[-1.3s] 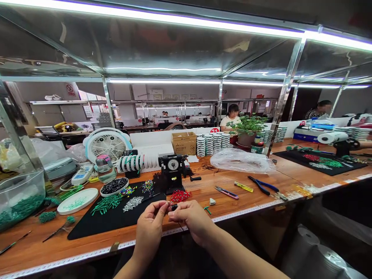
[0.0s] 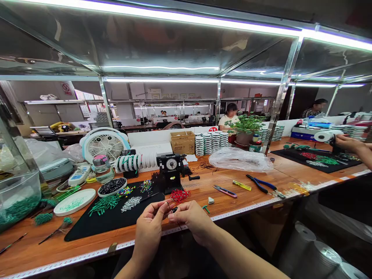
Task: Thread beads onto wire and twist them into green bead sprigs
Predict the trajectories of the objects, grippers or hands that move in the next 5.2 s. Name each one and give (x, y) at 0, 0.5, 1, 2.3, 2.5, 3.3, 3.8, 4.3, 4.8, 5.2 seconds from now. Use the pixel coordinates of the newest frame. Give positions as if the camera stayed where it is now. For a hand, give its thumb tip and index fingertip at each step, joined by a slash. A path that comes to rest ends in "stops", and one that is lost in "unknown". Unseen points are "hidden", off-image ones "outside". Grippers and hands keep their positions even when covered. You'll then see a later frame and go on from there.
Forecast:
thin dark wire: (173, 211) (173, 206) (181, 209) (181, 210) (181, 211) (183, 213) (181, 218) (186, 227) (185, 224) (188, 228)
left hand: (168, 203)/(168, 202) (172, 208)/(174, 206) (179, 206)/(182, 208) (180, 209)/(182, 214) (180, 209)/(181, 214) (180, 214)/(186, 217) (180, 218)/(181, 228) (186, 226)/(188, 235) (187, 222)/(187, 231) (190, 227)/(191, 235)
right hand: (166, 215)/(172, 222) (169, 210)/(170, 214) (181, 196)/(181, 200) (186, 209)/(181, 211) (187, 210)/(181, 212) (186, 214)/(186, 219) (185, 216)/(184, 221) (189, 222)/(187, 229) (188, 217)/(190, 225) (188, 225)/(188, 229)

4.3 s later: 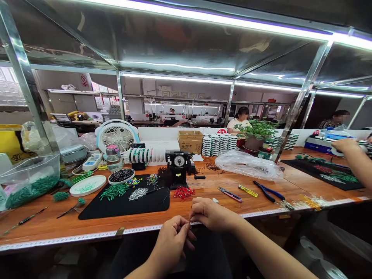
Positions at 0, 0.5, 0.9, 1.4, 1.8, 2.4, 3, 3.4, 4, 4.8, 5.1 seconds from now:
thin dark wire: (189, 222) (189, 219) (191, 223) (185, 217) (182, 212) (169, 215) (165, 206) (171, 198) (163, 201) (160, 203) (159, 204)
green and black bead sprig: (207, 210) (207, 210) (207, 210) (207, 210) (207, 210) (207, 210) (197, 214) (191, 216) hidden hidden hidden
left hand: (189, 221)/(191, 230) (191, 217)/(191, 226) (194, 222)/(193, 230) (199, 239)/(193, 240) (180, 225)/(180, 228) (170, 211)/(164, 216) (168, 208)/(166, 214) (169, 208)/(170, 210) (166, 205)/(166, 209) (164, 203)/(161, 209) (163, 209)/(169, 207)
right hand: (193, 217)/(190, 224) (192, 213)/(194, 221) (192, 220)/(192, 224) (172, 228)/(170, 228) (186, 260)/(179, 256) (174, 218)/(172, 218) (171, 211)/(167, 212) (169, 191)/(169, 193) (168, 202)/(163, 203) (164, 209)/(160, 209) (165, 192)/(164, 195)

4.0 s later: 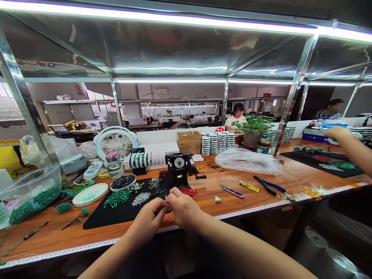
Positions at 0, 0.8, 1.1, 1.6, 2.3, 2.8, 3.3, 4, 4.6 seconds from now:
thin dark wire: (167, 205) (164, 207) (163, 208) (163, 209) (160, 210) (159, 212) (159, 214) (159, 202) (161, 210)
right hand: (172, 205)/(167, 206) (169, 212)/(164, 212) (169, 195)/(167, 198) (167, 214)/(163, 216) (161, 215)/(166, 217) (163, 197)/(161, 200) (162, 217)/(162, 220) (163, 199)/(163, 197) (167, 216)/(162, 219)

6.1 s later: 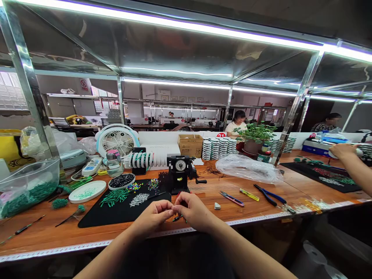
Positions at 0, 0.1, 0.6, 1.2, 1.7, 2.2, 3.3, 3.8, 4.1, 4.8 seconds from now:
thin dark wire: (173, 209) (173, 209) (174, 207) (174, 208) (174, 207) (174, 208) (176, 211) (174, 216) (171, 221) (169, 229)
small silver bead: hidden hidden (174, 208) (174, 210) (174, 210) (174, 211) hidden hidden hidden (173, 233)
green and black bead sprig: (177, 218) (177, 218) (177, 218) (177, 218) (177, 218) (178, 218) (186, 220) (177, 225) hidden hidden
left hand: (177, 210)/(176, 214) (177, 210)/(176, 214) (172, 208)/(171, 213) (174, 208)/(173, 213) (174, 207)/(173, 212) (175, 210)/(175, 214) (179, 213)/(177, 218) (176, 223)/(170, 231) (174, 228)/(164, 239) (176, 239)/(170, 247)
right hand: (173, 209)/(177, 209) (172, 206)/(176, 208) (175, 207)/(177, 208) (175, 211)/(179, 210) (175, 212)/(178, 211) (175, 213)/(178, 211) (175, 211)/(178, 211) (173, 218)/(177, 220) (170, 228)/(176, 228) (172, 227)/(167, 227)

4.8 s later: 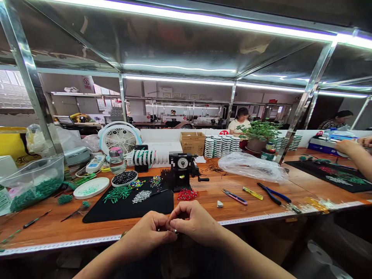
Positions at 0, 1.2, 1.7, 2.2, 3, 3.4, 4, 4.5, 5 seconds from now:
left hand: (178, 236)/(172, 244) (174, 230)/(169, 238) (177, 228)/(172, 237) (178, 229)/(171, 238) (173, 227)/(169, 236) (172, 232)/(167, 239) (175, 232)/(167, 238) (176, 234)/(170, 236) (176, 233)/(170, 234)
right hand: (174, 224)/(170, 224) (180, 222)/(176, 224) (178, 222)/(176, 225) (185, 225)/(180, 225) (183, 224)/(179, 225) (183, 228)/(178, 229) (182, 218)/(177, 212) (175, 222)/(168, 220) (174, 221)/(170, 221)

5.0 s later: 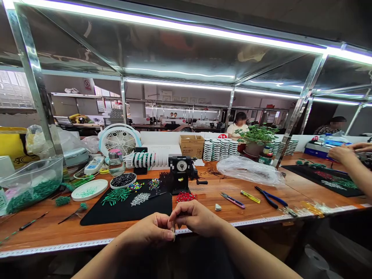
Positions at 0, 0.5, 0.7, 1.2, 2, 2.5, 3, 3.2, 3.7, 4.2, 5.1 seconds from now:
right hand: (174, 223)/(169, 223) (174, 225)/(171, 225) (175, 225)/(171, 224) (177, 225)/(172, 223) (176, 228)/(178, 223) (178, 222)/(173, 217) (182, 222)/(173, 220) (181, 222)/(174, 223) (182, 222)/(176, 222) (182, 224)/(178, 226) (183, 225)/(182, 225)

